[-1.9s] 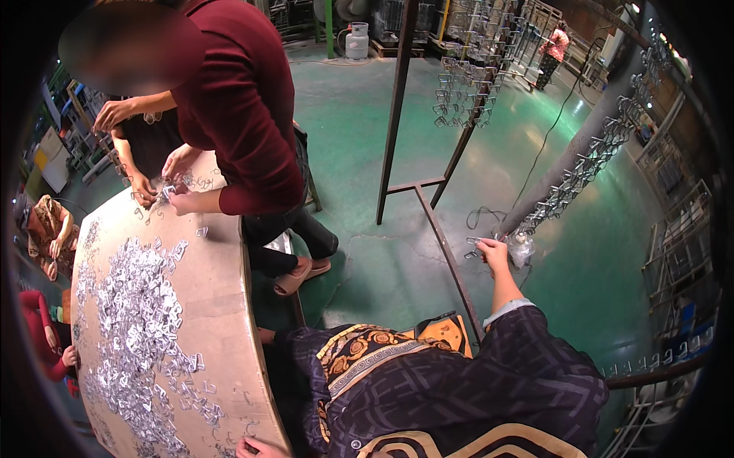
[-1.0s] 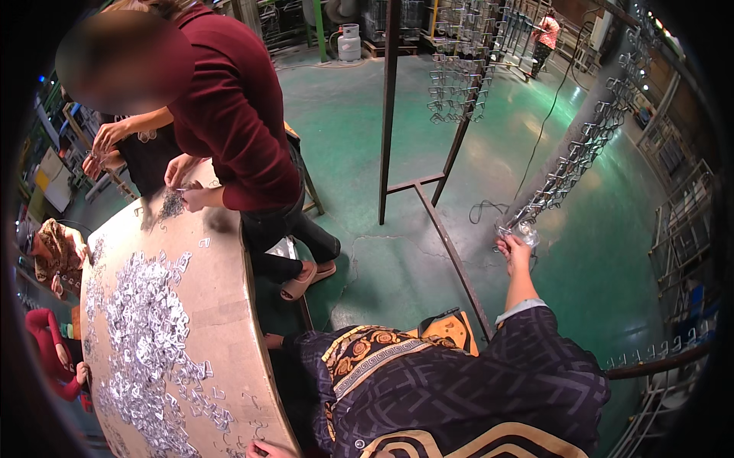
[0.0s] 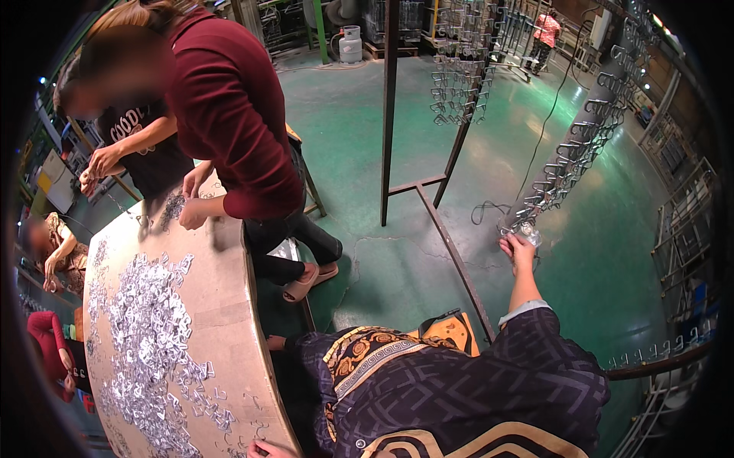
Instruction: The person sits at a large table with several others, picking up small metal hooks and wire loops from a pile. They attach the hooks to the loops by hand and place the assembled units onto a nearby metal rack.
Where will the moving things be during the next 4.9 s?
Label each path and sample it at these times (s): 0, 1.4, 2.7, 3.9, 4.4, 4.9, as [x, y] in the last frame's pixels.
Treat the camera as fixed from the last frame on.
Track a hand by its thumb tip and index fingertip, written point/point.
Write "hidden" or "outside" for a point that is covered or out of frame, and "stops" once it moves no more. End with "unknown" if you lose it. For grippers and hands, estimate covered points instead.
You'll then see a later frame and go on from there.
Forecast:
chain of linked metal hooks: [505, 232] [328, 288] [292, 427] [300, 415] [293, 412] [288, 420]
flat silver hook: hidden hidden hidden [214, 364] [269, 410] hidden
left hand: [253, 440]/[248, 445] [265, 434]/[260, 432] [283, 434]/[279, 432] [304, 418]/[300, 419] [296, 417]/[294, 417] [305, 417]/[299, 416]
right hand: [509, 234]/[508, 233] [332, 289]/[330, 292] [277, 388]/[278, 389] [219, 372]/[214, 364] [274, 409]/[266, 411] [290, 415]/[276, 419]

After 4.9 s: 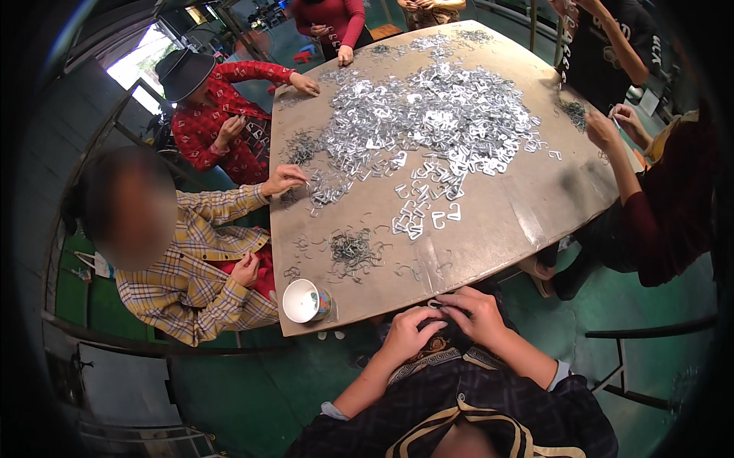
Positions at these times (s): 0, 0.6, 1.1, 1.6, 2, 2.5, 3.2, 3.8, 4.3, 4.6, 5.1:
chain of linked metal hooks: [436, 306] [445, 312] [439, 316] [440, 313] [441, 310] [443, 317] [442, 319] [439, 306] stops
flat silver hook: [454, 212] [454, 212] [454, 212] [454, 212] [454, 212] [454, 212] [453, 214] [439, 291] hidden hidden hidden
thin dark wire loop: hidden hidden [374, 271] [403, 288] [432, 306] [439, 315] hidden hidden hidden hidden hidden
left hand: [439, 321]/[438, 315] [385, 255]/[384, 253] [372, 274]/[374, 271] [392, 272]/[391, 272] [432, 316]/[428, 311] [436, 320]/[432, 316] [438, 325]/[434, 321] [439, 316]/[434, 313] [438, 323]/[433, 318] [396, 304]/[394, 298] [424, 309]/[424, 306]
right hand: [445, 311]/[440, 298] [455, 317]/[449, 306] [451, 320]/[443, 309] [451, 319]/[444, 301] [451, 317]/[448, 292] [451, 320]/[447, 297] [450, 219]/[457, 205] [444, 296]/[441, 275] [441, 313]/[439, 305] [447, 312]/[443, 303] [444, 314]/[442, 293]

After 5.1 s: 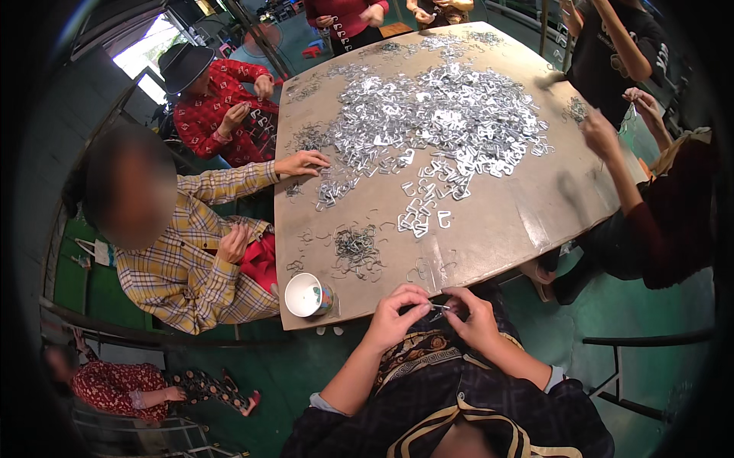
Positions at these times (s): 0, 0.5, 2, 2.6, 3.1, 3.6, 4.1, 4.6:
flat silver hook: [444, 219] [444, 219] [435, 297] hidden hidden hidden hidden hidden
thin dark wire loop: hidden hidden hidden hidden [409, 283] [437, 304] hidden hidden
left hand: [426, 308]/[427, 305] [431, 315]/[435, 311] [436, 314]/[434, 309] [375, 280]/[374, 280] [405, 287]/[404, 284] [437, 313]/[432, 308] stops
right hand: [447, 314]/[446, 292] [456, 310]/[451, 292] [442, 302]/[441, 295] [448, 309]/[449, 301] [447, 311]/[449, 286] [444, 313]/[444, 287] [445, 311]/[446, 290] [449, 274]/[451, 253]

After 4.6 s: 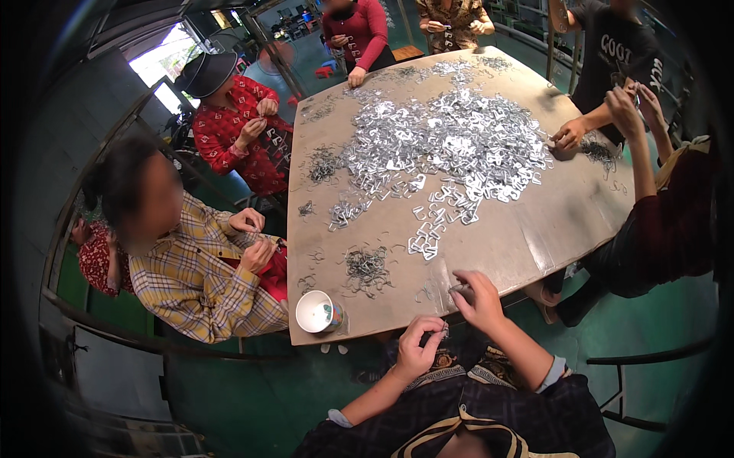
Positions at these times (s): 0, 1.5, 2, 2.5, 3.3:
flat silver hook: hidden [486, 267] [450, 302] [440, 320] hidden
left hand: [442, 332]/[439, 329] [444, 338]/[442, 336] [444, 334]/[442, 332] [441, 333]/[438, 330] [387, 269]/[386, 267]
right hand: [455, 294]/[458, 275] [482, 278]/[486, 265] [457, 304]/[453, 306] [448, 323]/[446, 320] [453, 326]/[452, 325]

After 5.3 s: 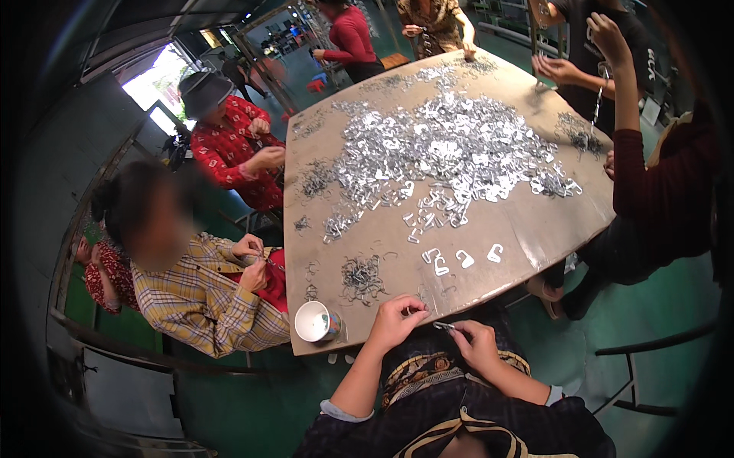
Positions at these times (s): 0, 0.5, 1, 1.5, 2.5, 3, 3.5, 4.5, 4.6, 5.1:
chain of linked metal hooks: [443, 326] [448, 329] [449, 332] [447, 337] [450, 339] [453, 339] [451, 339] [449, 329] [447, 330] [443, 324]
flat silver hook: [494, 253] [494, 253] [494, 253] [498, 246] [498, 256] [496, 261] [507, 264] [444, 316] [441, 317] hidden
thin dark wire loop: [428, 308] [445, 327] hidden hidden hidden hidden hidden hidden hidden hidden
left hand: [426, 314]/[422, 309] [444, 337]/[440, 331] [444, 336]/[437, 334] [446, 342]/[439, 340] [452, 342]/[445, 340] [453, 342]/[446, 340] [451, 343]/[444, 341] [448, 337]/[442, 334] stops
right hand: [453, 331]/[453, 327] [453, 335]/[454, 328] [486, 291]/[486, 283] [492, 257]/[495, 252] [506, 258]/[501, 254] [508, 262]/[499, 256] [514, 269]/[510, 260] [448, 321]/[441, 306] [448, 323]/[440, 306] [449, 328]/[441, 308]

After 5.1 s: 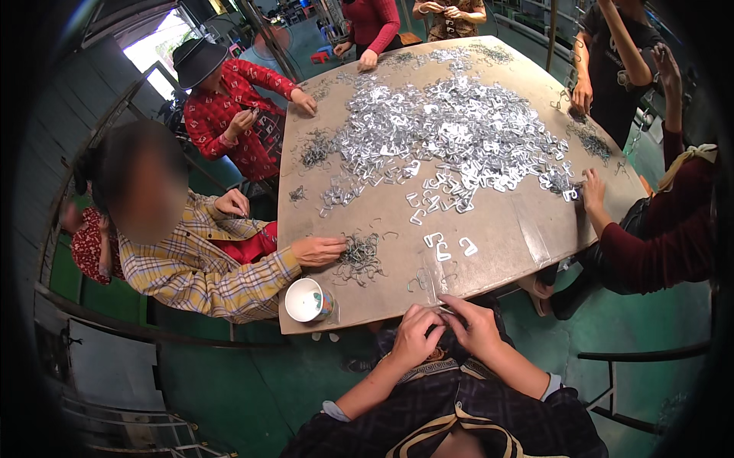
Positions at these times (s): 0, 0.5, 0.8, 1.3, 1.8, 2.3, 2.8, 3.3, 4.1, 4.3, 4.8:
flat silver hook: [468, 246] [468, 246] [468, 246] [468, 246] [468, 246] [468, 246] [468, 246] [468, 246] [466, 244] [456, 260] [439, 304]
thin dark wire loop: hidden hidden hidden hidden hidden [378, 220] [424, 278] [440, 316] hidden hidden hidden
left hand: [441, 328]/[438, 323] [441, 330]/[440, 324] [442, 331]/[439, 325] [440, 329]/[439, 323] [407, 291]/[409, 285] [392, 233]/[391, 233] [421, 285]/[418, 281] [437, 326]/[434, 322] stops
right hand: [447, 316]/[442, 294] [448, 323]/[442, 300] [448, 326]/[438, 305] [445, 324]/[448, 317] [447, 327]/[448, 319] [447, 329]/[449, 323] [449, 326]/[451, 320] [445, 327]/[447, 320] [465, 254]/[474, 243] [452, 267]/[457, 255] [445, 310]/[444, 303]

